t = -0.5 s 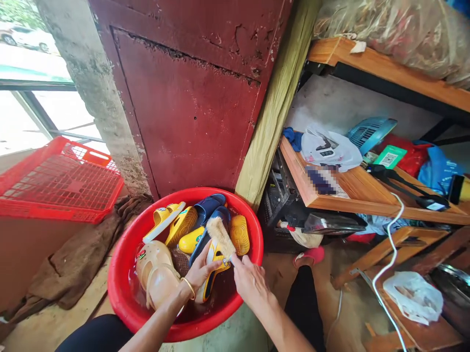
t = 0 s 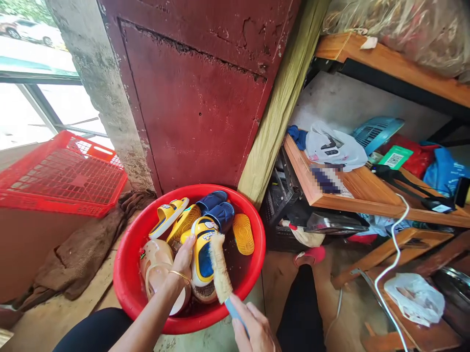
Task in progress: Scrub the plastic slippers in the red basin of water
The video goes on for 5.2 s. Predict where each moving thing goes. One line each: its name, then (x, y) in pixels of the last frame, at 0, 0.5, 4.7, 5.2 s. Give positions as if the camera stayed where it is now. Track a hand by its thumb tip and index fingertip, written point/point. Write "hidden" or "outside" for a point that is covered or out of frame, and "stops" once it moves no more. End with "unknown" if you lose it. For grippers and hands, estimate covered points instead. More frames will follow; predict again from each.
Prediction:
scrub brush with blue handle: (222, 274) (216, 268) (230, 229) (234, 230)
right hand: (237, 320)/(229, 298) (226, 289)/(217, 276) (240, 269)/(233, 250) (240, 268)/(235, 250)

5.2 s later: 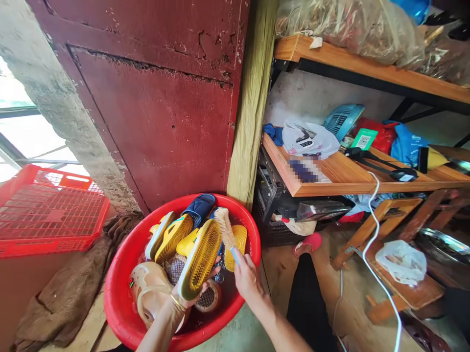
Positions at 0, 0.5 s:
scrub brush with blue handle: (227, 235) (244, 234)
right hand: (238, 271)/(231, 254) (250, 259)/(248, 250)

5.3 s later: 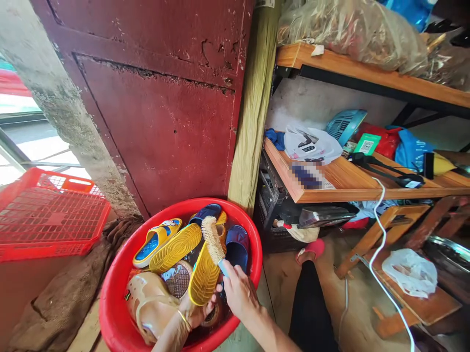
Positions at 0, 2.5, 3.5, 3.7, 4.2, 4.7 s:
scrub brush with blue handle: (215, 244) (236, 243) (238, 239) (236, 241) (215, 260) (203, 262)
yellow clog with green dinosaur: hidden (212, 246) (209, 253) (204, 262) (200, 274) (199, 274)
right hand: (229, 279)/(220, 265) (243, 266)/(239, 259) (245, 263)/(240, 256) (244, 266)/(240, 256) (230, 291)/(221, 276) (229, 297)/(218, 278)

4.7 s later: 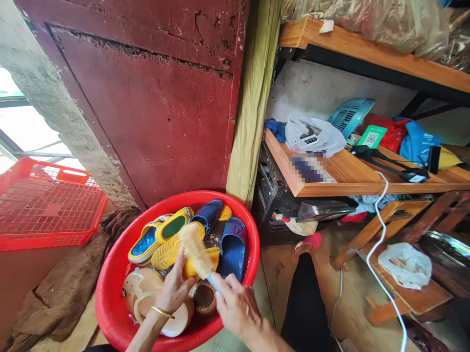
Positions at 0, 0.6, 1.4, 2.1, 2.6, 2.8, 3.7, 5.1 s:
scrub brush with blue handle: (200, 256) (219, 260) (215, 247) (195, 259) (208, 261) (207, 262) (201, 248) (182, 272)
yellow clog with green dinosaur: (195, 268) (193, 269) (176, 258) (183, 260) (182, 259) (184, 260) (182, 249) hidden
right hand: (226, 291)/(215, 272) (236, 289)/(225, 276) (224, 277)/(220, 261) (218, 298)/(207, 280) (219, 295)/(209, 280) (221, 294)/(212, 281) (209, 295)/(205, 269) (214, 315)/(200, 293)

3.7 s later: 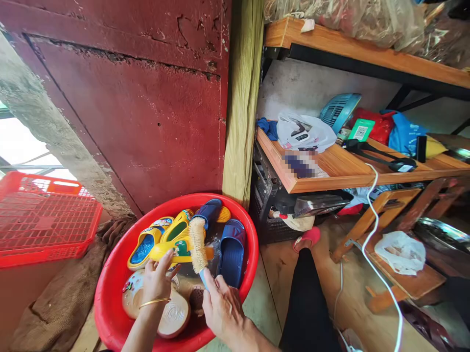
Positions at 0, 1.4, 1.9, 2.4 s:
scrub brush with blue handle: (199, 250) (181, 276) (172, 279) (223, 276)
yellow clog with green dinosaur: (178, 252) hidden (174, 269) hidden
right hand: (209, 296)/(203, 271) (215, 317)/(199, 296) (207, 317)/(189, 296) (251, 310)/(234, 296)

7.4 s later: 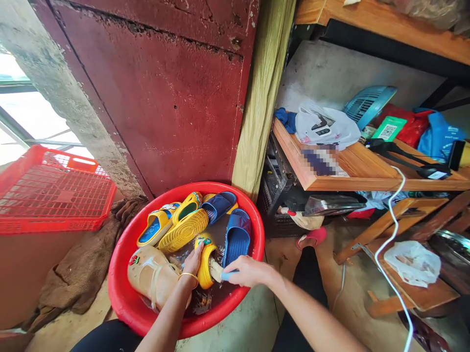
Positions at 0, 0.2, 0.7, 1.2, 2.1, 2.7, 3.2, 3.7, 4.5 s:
scrub brush with blue handle: (218, 272) (225, 277) (238, 255) (226, 254) (226, 236) (225, 237) (225, 235) (227, 236) (237, 229)
yellow clog with green dinosaur: (206, 260) (204, 260) (206, 261) (207, 265) (209, 247) (222, 223) (195, 222) stops
beige clog: hidden hidden hidden hidden (203, 280) (203, 280) (203, 280) (202, 282) (193, 232)
left hand: (203, 244)/(205, 247) (203, 243)/(205, 245) (208, 245)/(208, 249) (209, 249)/(208, 249) (207, 242)/(201, 236) (202, 232)/(196, 214) (169, 220)/(160, 214) (208, 288)/(218, 266) (187, 245)/(168, 225)
right hand: (232, 284)/(223, 286) (248, 286)/(240, 286) (254, 274)/(247, 275) (237, 269)/(231, 267) (234, 266)/(229, 254) (234, 267)/(230, 254) (234, 267)/(230, 253) (236, 266)/(232, 251) (242, 254)/(240, 245)

